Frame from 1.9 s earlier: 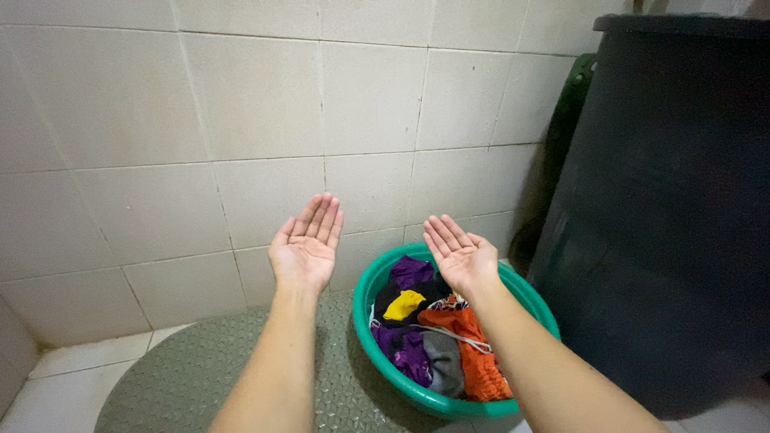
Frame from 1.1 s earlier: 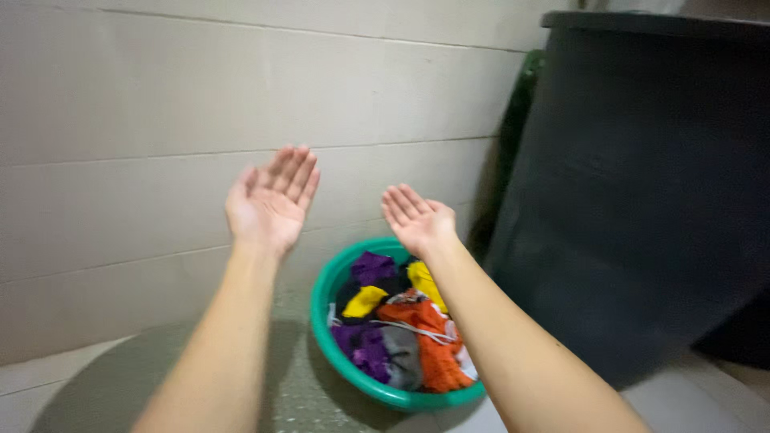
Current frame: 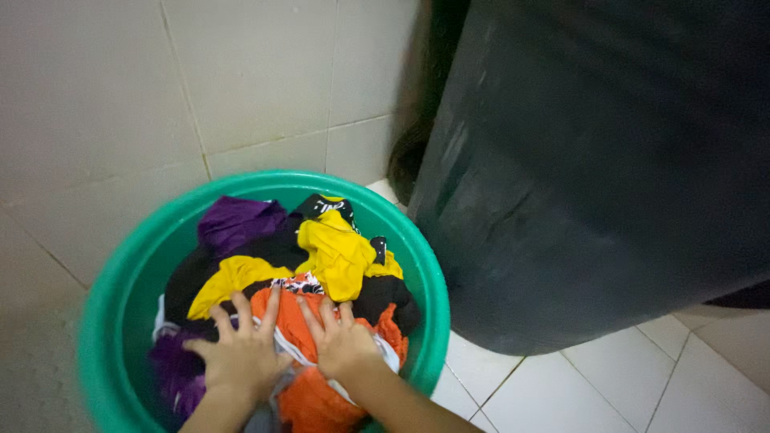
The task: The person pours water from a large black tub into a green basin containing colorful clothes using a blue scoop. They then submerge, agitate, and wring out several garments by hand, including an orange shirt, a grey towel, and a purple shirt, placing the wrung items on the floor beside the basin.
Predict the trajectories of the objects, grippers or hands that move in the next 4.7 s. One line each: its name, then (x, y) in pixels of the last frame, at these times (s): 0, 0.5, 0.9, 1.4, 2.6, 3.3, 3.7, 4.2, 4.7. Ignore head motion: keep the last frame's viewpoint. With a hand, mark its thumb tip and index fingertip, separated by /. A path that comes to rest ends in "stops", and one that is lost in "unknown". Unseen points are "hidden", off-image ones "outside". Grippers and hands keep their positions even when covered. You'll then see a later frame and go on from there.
orange shorts with white lining: (315, 351) (348, 321) (264, 427) stops
left hand: (290, 362)/(270, 296) (283, 336)/(306, 322) (696, 16)/(648, 51) (653, 60)/(592, 86) (491, 75)/(463, 77) outside outside outside (83, 28)/(93, 77)
right hand: (313, 352)/(299, 296) (387, 312)/(379, 298) outside outside (595, 177)/(596, 168) unknown

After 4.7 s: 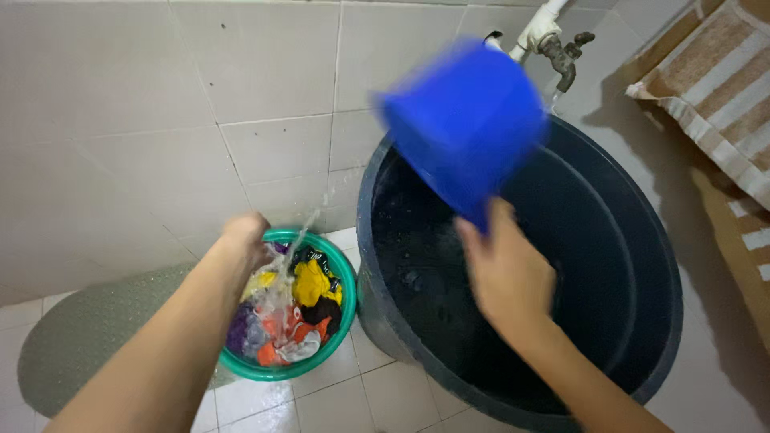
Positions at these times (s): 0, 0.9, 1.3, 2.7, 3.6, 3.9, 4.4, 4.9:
blue plastic scoop: (464, 127) (439, 267) (358, 176) (258, 84) (423, 276) (410, 246) (306, 193) hidden
left hand: (266, 220)/(263, 225) (193, 237)/(210, 238) (243, 230)/(259, 234) (256, 235)/(271, 233) (204, 286)/(220, 275) (228, 274)/(242, 264) (266, 221)/(277, 221) (240, 214)/(253, 206)
right hand: (465, 227)/(490, 213) (483, 300)/(482, 317) (471, 265)/(474, 278) (371, 220)/(388, 203) (453, 315)/(462, 323) (458, 301)/(455, 310) (396, 255)/(406, 266) (367, 263)/(390, 266)

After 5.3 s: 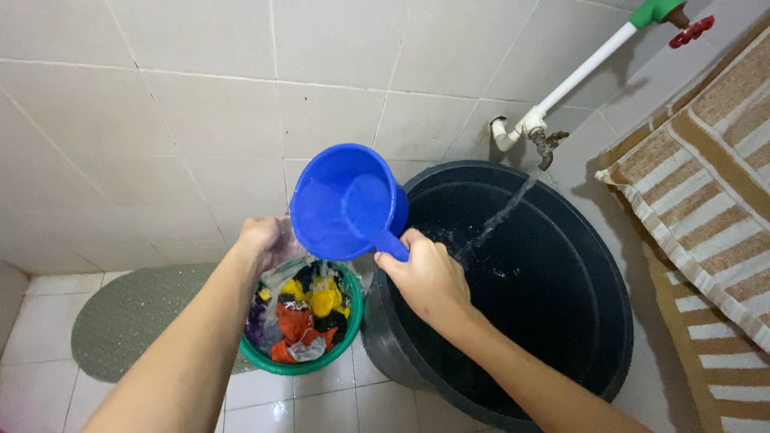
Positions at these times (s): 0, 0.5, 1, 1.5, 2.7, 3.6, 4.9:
blue plastic scoop: (349, 203) (350, 193) (363, 176) (451, 187) (442, 286) (367, 176) (327, 139)
left hand: (281, 220)/(293, 224) (272, 242)/(284, 242) (289, 242)/(304, 240) (280, 234)/(293, 233) (205, 255)/(232, 262) (275, 221)/(281, 221) (270, 233)/(276, 232)
right hand: (379, 254)/(399, 254) (375, 239)/(399, 228) (387, 233)/(404, 220) (461, 255)/(478, 246) (473, 313)/(474, 331) (404, 215)/(414, 236) (373, 223)/(381, 208)

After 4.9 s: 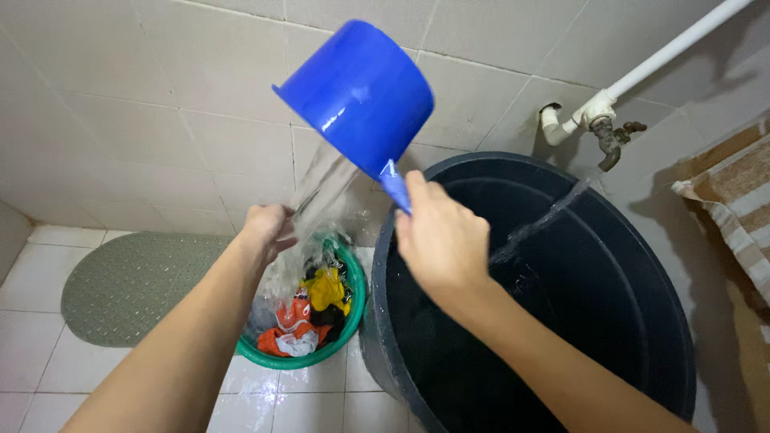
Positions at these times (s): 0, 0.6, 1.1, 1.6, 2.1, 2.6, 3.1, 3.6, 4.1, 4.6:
blue plastic scoop: (359, 100) (504, 311) (436, 305) (460, 222) (419, 187) (411, 166) (390, 114) (486, 165) (504, 314) (438, 285)
left hand: (288, 211)/(295, 211) (253, 287)/(249, 246) (228, 322)/(222, 292) (272, 268)/(268, 270) (269, 248)/(270, 256) (256, 259)/(264, 254) (252, 255)/(259, 248) (246, 260)/(252, 251) (232, 269)/(239, 260) (212, 258)/(219, 255)
right hand: (403, 214)/(416, 196) (504, 355)/(519, 355) (449, 335)/(453, 348) (488, 297)/(499, 321) (440, 254)/(461, 269) (420, 243)/(445, 250) (396, 209)/(421, 198) (465, 240)/(482, 249) (505, 339)/(519, 351) (455, 313)/(460, 339)

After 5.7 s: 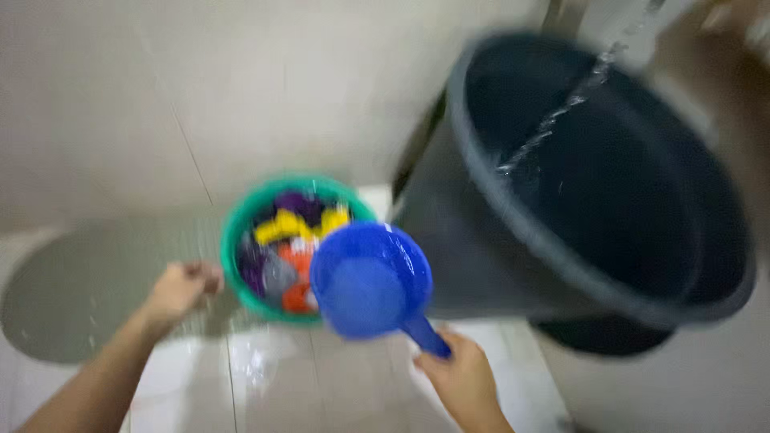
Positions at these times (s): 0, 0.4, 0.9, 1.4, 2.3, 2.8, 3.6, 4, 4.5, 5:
blue plastic scoop: (372, 283) (386, 290) (397, 332) (411, 331) (402, 325) (405, 336) stops
green plastic basin: (298, 249) (317, 291) (298, 347) (294, 332) (288, 341) (282, 342) stops
orange shorts with white lining: (298, 274) (298, 274) (298, 274) (298, 274) (298, 274) (286, 335) (301, 351) (301, 368) stops
purple garment: (300, 207) (300, 207) (300, 207) (300, 207) (300, 207) (300, 207) (300, 207) (300, 207) (298, 321) (290, 312)
yellow and black garment: (307, 226) (307, 226) (307, 226) (307, 226) (307, 226) (307, 226) (317, 290) (303, 322) (328, 313) (321, 317)
left hand: (217, 281)/(222, 286) (295, 310)/(292, 281) (288, 342)/(290, 315) (266, 346)/(270, 340) (278, 378)/(271, 342) (275, 297)/(260, 288) (264, 310)/(246, 316) (256, 354)/(241, 363) (276, 295)/(268, 283) (259, 285)/(257, 289)
right hand: (421, 357)/(427, 352) (406, 342)/(414, 338) (412, 372)/(416, 367) (429, 381)/(433, 381) (409, 369)/(421, 356) (287, 339)/(299, 290) (301, 294)/(303, 302) (322, 317)/(318, 314) (283, 308)/(289, 276) (293, 297)/(288, 278)

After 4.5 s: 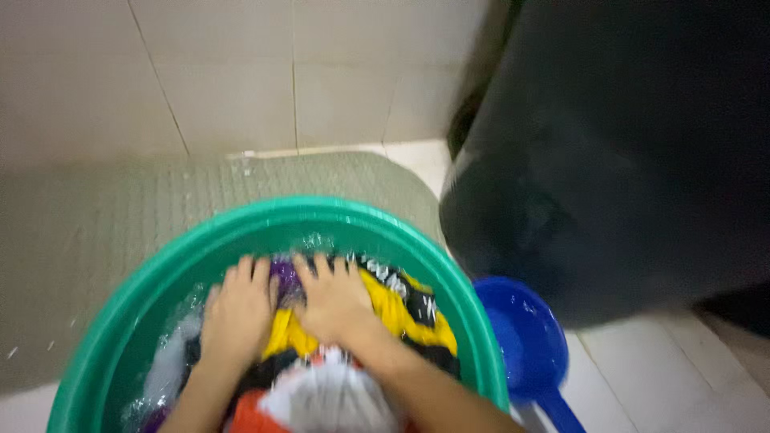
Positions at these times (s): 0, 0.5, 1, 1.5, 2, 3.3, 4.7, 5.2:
orange shorts with white lining: (319, 403) (319, 403) (319, 403) (319, 403) (319, 403) (282, 327) (270, 363) (268, 344)
purple garment: (283, 277) (273, 276) (167, 239) (245, 70) (290, 245) (296, 236) stops
left hand: (278, 282)/(265, 265) (247, 265)/(247, 274) outside (279, 280)/(263, 230) (192, 153)/(207, 155) (282, 304)/(286, 259) (190, 302)/(194, 283) (133, 374)/(152, 348)
right hand: (291, 304)/(299, 252) (306, 287)/(299, 258) (272, 166)/(267, 153) outside (464, 112)/(464, 104) (310, 344)/(285, 288) (315, 390)/(314, 383) (353, 285)/(343, 278)

